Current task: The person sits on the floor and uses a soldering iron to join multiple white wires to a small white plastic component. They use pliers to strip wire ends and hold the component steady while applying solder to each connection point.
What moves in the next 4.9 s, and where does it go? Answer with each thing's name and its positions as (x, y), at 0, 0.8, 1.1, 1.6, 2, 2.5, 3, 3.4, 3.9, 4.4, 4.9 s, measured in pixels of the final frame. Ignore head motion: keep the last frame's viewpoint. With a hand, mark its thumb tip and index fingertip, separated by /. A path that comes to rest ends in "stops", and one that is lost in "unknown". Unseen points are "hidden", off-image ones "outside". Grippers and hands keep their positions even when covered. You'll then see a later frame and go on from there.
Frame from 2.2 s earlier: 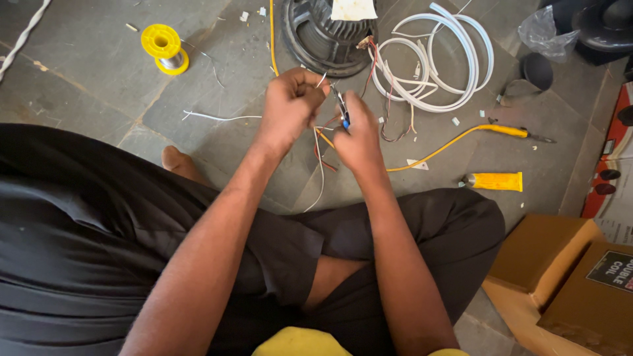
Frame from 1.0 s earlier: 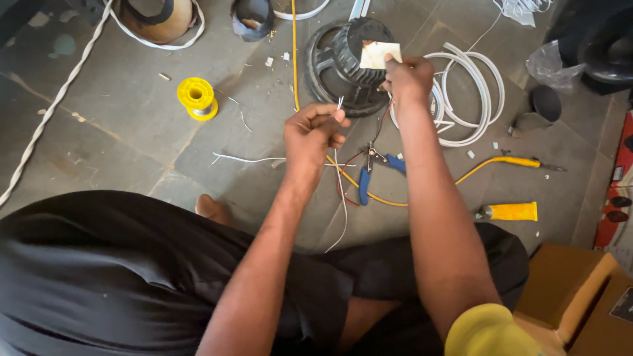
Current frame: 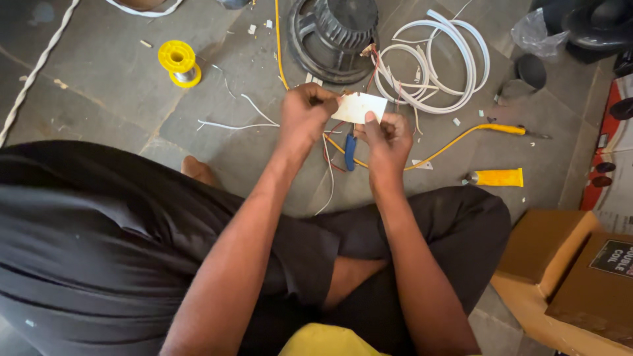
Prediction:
white card with flux: (360, 108) (352, 110) (359, 109) (356, 111) (317, 170) (290, 179) stops
yellow soldering iron: (513, 130) (513, 130) (513, 130) (513, 130) (513, 130) (513, 130) (516, 132) (558, 114) (306, 24) (277, 60) (279, 62)
thin white wire: (267, 118) (263, 119) (263, 120) (262, 119) (249, 115) (246, 117) (242, 122) (251, 118) (249, 125) (245, 129) (246, 130)
left hand: (335, 102)/(335, 102) (329, 101)/(328, 100) (328, 100)/(326, 99) (329, 102)/(325, 99) (313, 99)/(317, 95) (307, 99)/(301, 94) (298, 103)/(296, 100) (304, 123)/(300, 112) (306, 136)/(309, 130) stops
right hand: (371, 115)/(374, 117) (359, 118)/(368, 123) (366, 116)/(373, 121) (364, 119)/(371, 122) (327, 164)/(331, 158) (453, 118)/(459, 116) (506, 133)/(509, 127) (562, 106)/(568, 100) (347, 6)/(350, 5) (309, 42)/(310, 46) (311, 45)/(311, 49)

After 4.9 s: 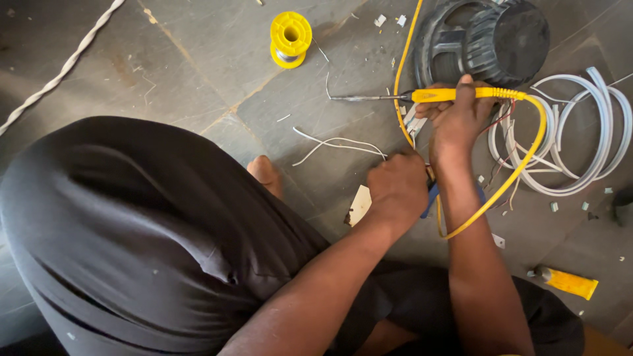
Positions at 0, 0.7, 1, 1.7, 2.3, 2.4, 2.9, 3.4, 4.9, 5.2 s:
yellow soldering iron: (433, 95) (447, 96) (557, 96) (593, 104) (581, 102) (576, 124) (551, 142) (551, 135) (529, 139) (518, 136)
thin white wire: (341, 139) (344, 139) (349, 134) (354, 104) (355, 119) stops
left hand: (411, 177)/(409, 167) (415, 177)/(414, 173) (415, 151)/(411, 142) (409, 136)/(415, 126) (417, 139)/(418, 137) (415, 141)/(415, 138) (409, 143)/(414, 138) (413, 138)/(413, 138) stops
right hand: (467, 78)/(461, 79) (476, 80)/(468, 83) (610, 82)/(593, 82) outside/(625, 89) outside/(589, 124) outside/(582, 136) (602, 150)/(557, 151) (599, 147)/(552, 151) (590, 138)/(542, 147) (572, 136)/(532, 144)

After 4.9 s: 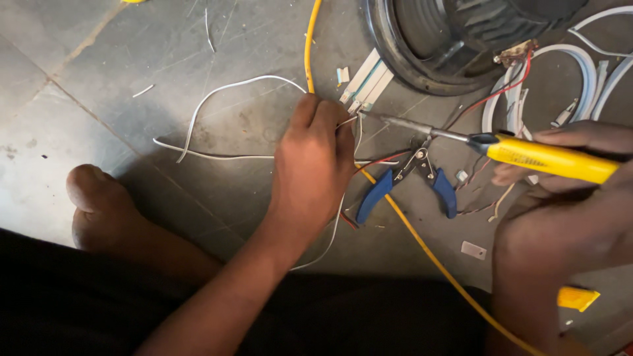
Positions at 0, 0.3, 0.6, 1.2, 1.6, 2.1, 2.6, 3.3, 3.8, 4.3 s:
yellow soldering iron: (524, 154) (502, 153) (496, 153) (500, 167) (518, 163) (531, 156) (543, 157) (517, 161) (511, 162) (496, 157)
thin white wire: (237, 83) (238, 84) (238, 84) (238, 86) (238, 84) (240, 82) (233, 82) (223, 94) stops
right hand: outside/(546, 158) (611, 172)/(528, 155) (585, 175)/(525, 158) (579, 184)/(531, 166) (606, 168)/(527, 148) (611, 160)/(556, 137) outside/(573, 153) (612, 185)/(541, 154) (598, 180)/(523, 155) (574, 172)/(558, 159)

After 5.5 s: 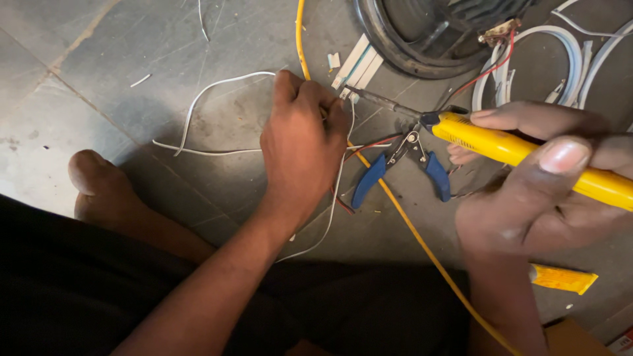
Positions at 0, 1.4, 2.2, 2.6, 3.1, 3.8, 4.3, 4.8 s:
yellow soldering iron: (490, 143) (497, 130) (589, 147) outside (607, 223) outside stops
thin white wire: (224, 80) (219, 74) (214, 69) (214, 72) (222, 76) (311, 152) (321, 174) (309, 197)
left hand: (338, 107)/(331, 104) (337, 98)/(328, 99) (329, 106)/(317, 86) (329, 110)/(323, 107) (328, 117)/(333, 93) (327, 120)/(308, 117) (324, 127)/(330, 144) (331, 145)/(329, 156)
right hand: (553, 141)/(558, 144) (543, 144)/(550, 143) (569, 180)/(592, 162) outside (574, 209)/(609, 200) (314, 175)/(329, 150) (312, 203)/(296, 198) (306, 218)/(283, 206)

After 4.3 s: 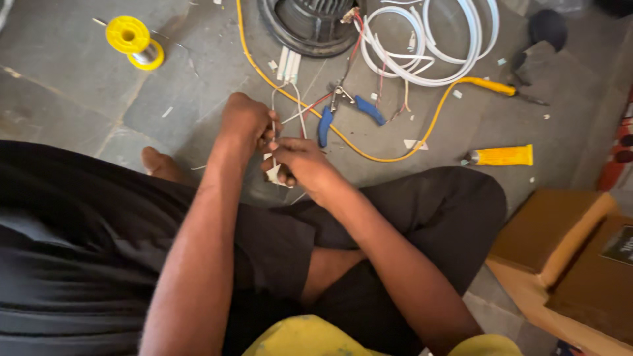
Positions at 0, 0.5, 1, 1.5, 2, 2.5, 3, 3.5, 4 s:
thin white wire: (273, 133) (271, 149) (276, 138) (279, 129) (279, 130) (271, 134) (263, 149) (269, 195) (239, 145)
thin white wire: (301, 119) (301, 119) (301, 119) (301, 119) (301, 119) (301, 119) (301, 119) (301, 119) (296, 140)
left hand: (265, 110)/(272, 117) (272, 117)/(274, 123) (271, 110)/(276, 114) (278, 101)/(281, 105) (273, 88)/(278, 88) (259, 82)/(267, 89) (257, 81)/(264, 91) (262, 88)/(256, 90) (295, 118)/(279, 128)
right hand: (274, 149)/(267, 155) (272, 156)/(260, 160) (278, 146)/(272, 161) (280, 137)/(277, 156) (281, 139)/(277, 158) (274, 147)/(269, 166) (265, 153)/(266, 169) (285, 146)/(294, 151) (295, 160)/(305, 163)

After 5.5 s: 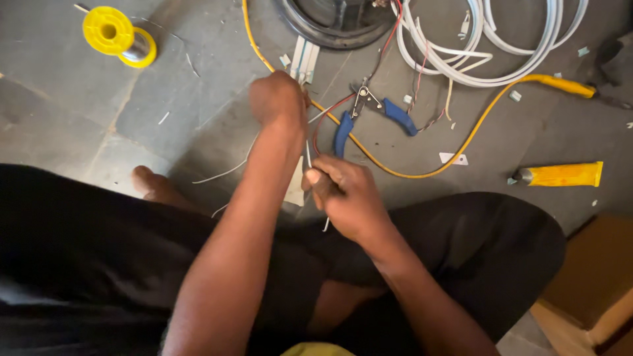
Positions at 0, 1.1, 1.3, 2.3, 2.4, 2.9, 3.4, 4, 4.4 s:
blue-handled wire stripper pliers: (367, 105) (367, 105) (367, 105) (367, 122) (394, 121) (399, 92) (408, 90) (377, 146) (347, 130)
thin white wire: (251, 148) (251, 148) (251, 148) (286, 129) (278, 130) (278, 130) (278, 130) hidden hidden
thin white wire: (309, 156) (313, 157) (312, 172) (296, 128) (292, 133) (292, 133) (292, 133) hidden hidden
red and black speaker wire: (366, 81) (366, 81) (366, 81) (366, 81) (366, 81) (378, 72) (405, 38) (401, 81) (390, 91)
left hand: (282, 77)/(296, 84) (299, 93)/(290, 96) (304, 106)/(275, 92) (252, 172)/(253, 175) (245, 178)/(243, 177) (333, 79)/(336, 68) (353, 109)/(351, 102) (347, 137)/(332, 136) (323, 81)/(327, 92)
right hand: (307, 172)/(311, 187) (312, 177)/(306, 186) (316, 190)/(310, 194) (364, 108)/(388, 91) (390, 99)/(396, 90) (387, 105)/(390, 89) (379, 95)/(382, 89) (345, 145)/(343, 151) (332, 140)/(344, 131)

